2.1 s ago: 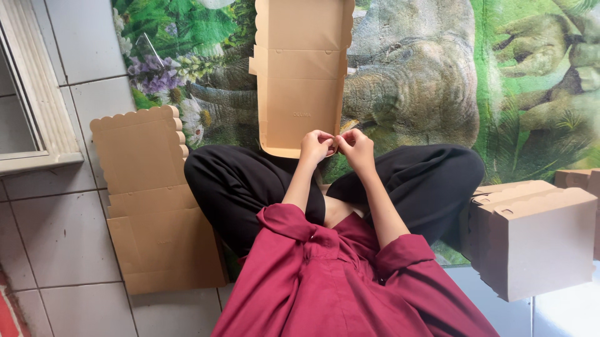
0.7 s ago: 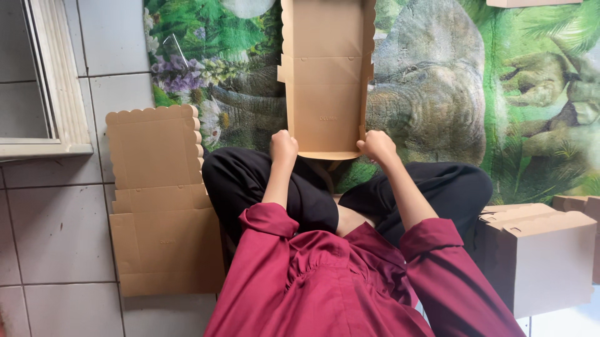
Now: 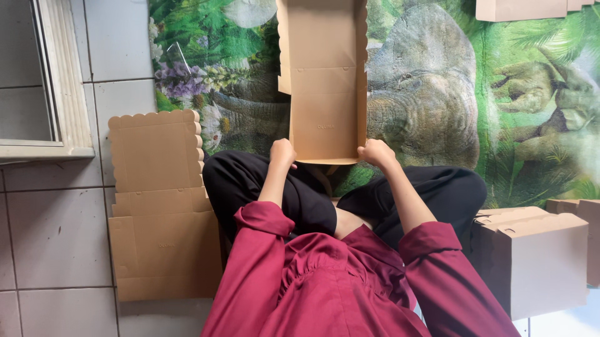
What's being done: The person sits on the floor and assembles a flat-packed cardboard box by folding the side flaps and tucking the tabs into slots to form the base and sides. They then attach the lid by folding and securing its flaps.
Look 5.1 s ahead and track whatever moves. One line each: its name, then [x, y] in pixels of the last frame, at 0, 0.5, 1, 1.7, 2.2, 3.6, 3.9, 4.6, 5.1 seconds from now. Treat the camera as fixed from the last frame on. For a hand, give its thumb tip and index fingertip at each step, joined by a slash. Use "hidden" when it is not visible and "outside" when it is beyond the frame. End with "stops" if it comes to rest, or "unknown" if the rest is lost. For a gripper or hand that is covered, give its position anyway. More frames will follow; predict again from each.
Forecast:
brown cardboard box with scalloped lid: [324, 75] [340, 91] [340, 84] [340, 89] [340, 92] [335, 107] [338, 105] [337, 86] [340, 88]
left hand: [289, 154]/[290, 156] [291, 134]/[280, 131] [295, 110]/[294, 107] [295, 113]/[292, 110] [296, 115]/[288, 112] [295, 117]/[290, 119] [296, 107]/[288, 117] [285, 105]/[282, 111] [380, 146]/[361, 119]
right hand: [359, 149]/[367, 154] [374, 146]/[389, 163] [346, 100]/[353, 89] [378, 102]/[382, 106] [374, 114]/[377, 114] [297, 122]/[300, 119] [300, 124]/[299, 123] [373, 122]/[381, 118] [384, 94]/[397, 97]

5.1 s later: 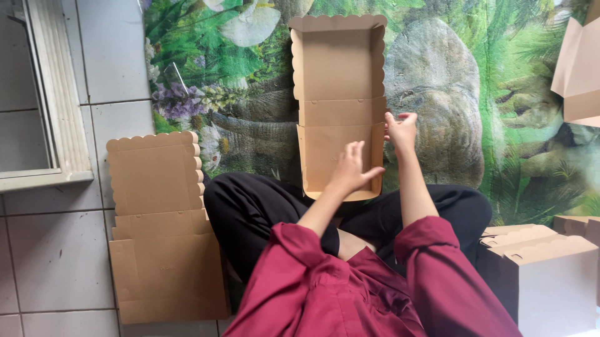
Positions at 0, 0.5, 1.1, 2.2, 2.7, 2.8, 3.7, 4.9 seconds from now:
brown cardboard box with scalloped lid: [340, 108] [335, 105] [341, 115] [344, 143] [351, 137] [350, 129] [353, 136] [346, 133]
left hand: [382, 170]/[362, 141] [382, 173]/[385, 139] [302, 130]/[279, 126] [303, 156]/[300, 159] [305, 157]/[301, 157] [304, 155]/[302, 154] [303, 145]/[297, 142] [302, 147]/[297, 143]
right hand: [386, 113]/[399, 116] [370, 115]/[370, 112] [372, 138]/[376, 141] [375, 155]/[379, 150] [305, 144]/[309, 140] [309, 139]/[309, 138] [310, 149]/[310, 143] [298, 143]/[304, 144]

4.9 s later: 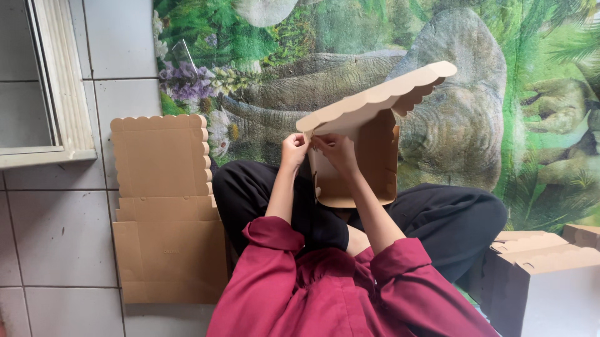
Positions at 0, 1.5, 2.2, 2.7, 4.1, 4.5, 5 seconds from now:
brown cardboard box with scalloped lid: [362, 129] [373, 116] [372, 121] [365, 109] [367, 137] stops
left hand: [313, 140]/[308, 135] [329, 139]/[325, 138] [326, 141]/[326, 138] [322, 133]/[321, 135] [321, 142]/[310, 134] stops
right hand: [312, 138]/[317, 138] [332, 127]/[331, 127] [329, 132]/[326, 130] [335, 114]/[333, 120] [324, 146]/[327, 142] [323, 145]/[325, 142] [327, 139]/[324, 141]

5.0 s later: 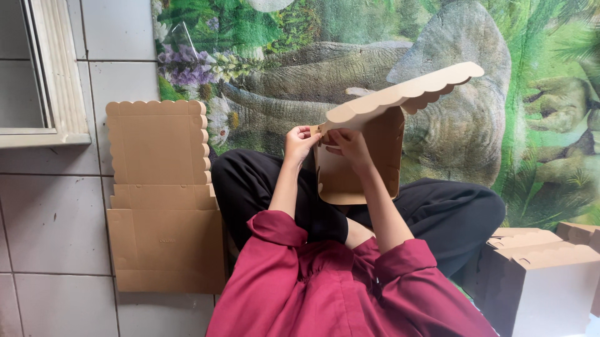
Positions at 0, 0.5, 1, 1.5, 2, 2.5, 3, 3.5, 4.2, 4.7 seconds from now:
left hand: [322, 134]/[312, 128] [322, 137]/[313, 130] [316, 133]/[307, 127] [318, 132]/[311, 127] [319, 133]/[309, 125] [317, 132]/[307, 128] [323, 134]/[314, 131] [314, 135]/[308, 141] [308, 140]/[300, 134] [313, 143]/[303, 140]
right hand: [330, 131]/[326, 133] [326, 139]/[339, 127] [324, 136]/[322, 131] [323, 138]/[324, 130] [324, 136]/[323, 131] [317, 134]/[320, 130] [320, 136]/[324, 135] [320, 135]/[323, 136] [315, 135]/[319, 134] [320, 138]/[318, 138]

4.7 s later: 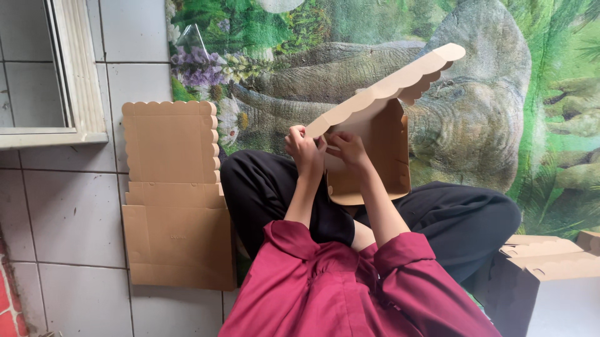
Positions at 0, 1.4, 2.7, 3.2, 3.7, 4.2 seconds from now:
left hand: [320, 143]/[311, 140] [329, 129]/[325, 123] [329, 142]/[320, 131] [328, 157]/[320, 140] [323, 157]/[323, 143] [322, 151]/[319, 135]
right hand: [327, 137]/[325, 137] [328, 122]/[330, 119] [318, 129]/[322, 125] [321, 125]/[328, 127] [322, 131]/[326, 135] [409, 140]/[412, 144]

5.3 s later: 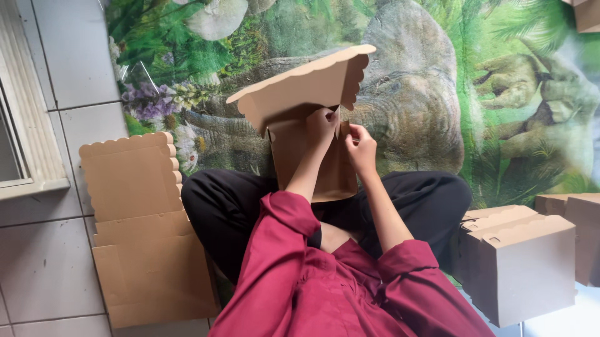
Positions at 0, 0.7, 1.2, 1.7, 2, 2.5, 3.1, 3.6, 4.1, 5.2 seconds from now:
brown cardboard box with scalloped lid: [309, 118] [309, 136] [308, 136] [306, 137] [314, 119] [307, 121] [303, 122] [314, 120] [313, 124] [316, 125]
left hand: [336, 114]/[334, 116] [340, 137]/[338, 135] [340, 131]/[339, 131] [340, 133]/[340, 129] [328, 139]/[327, 118] [345, 116]/[339, 116] [336, 120]/[336, 119] [338, 130]/[345, 124] [340, 133]/[345, 142] [349, 142]/[352, 144]
right hand: [348, 136]/[348, 125] [343, 132]/[349, 126] [344, 134]/[352, 127] [340, 148]/[348, 136] [348, 128]/[346, 123] [346, 134]/[341, 125] [345, 140]/[338, 125] [341, 139]/[347, 132] [351, 126]/[350, 121] [344, 123]/[345, 129]

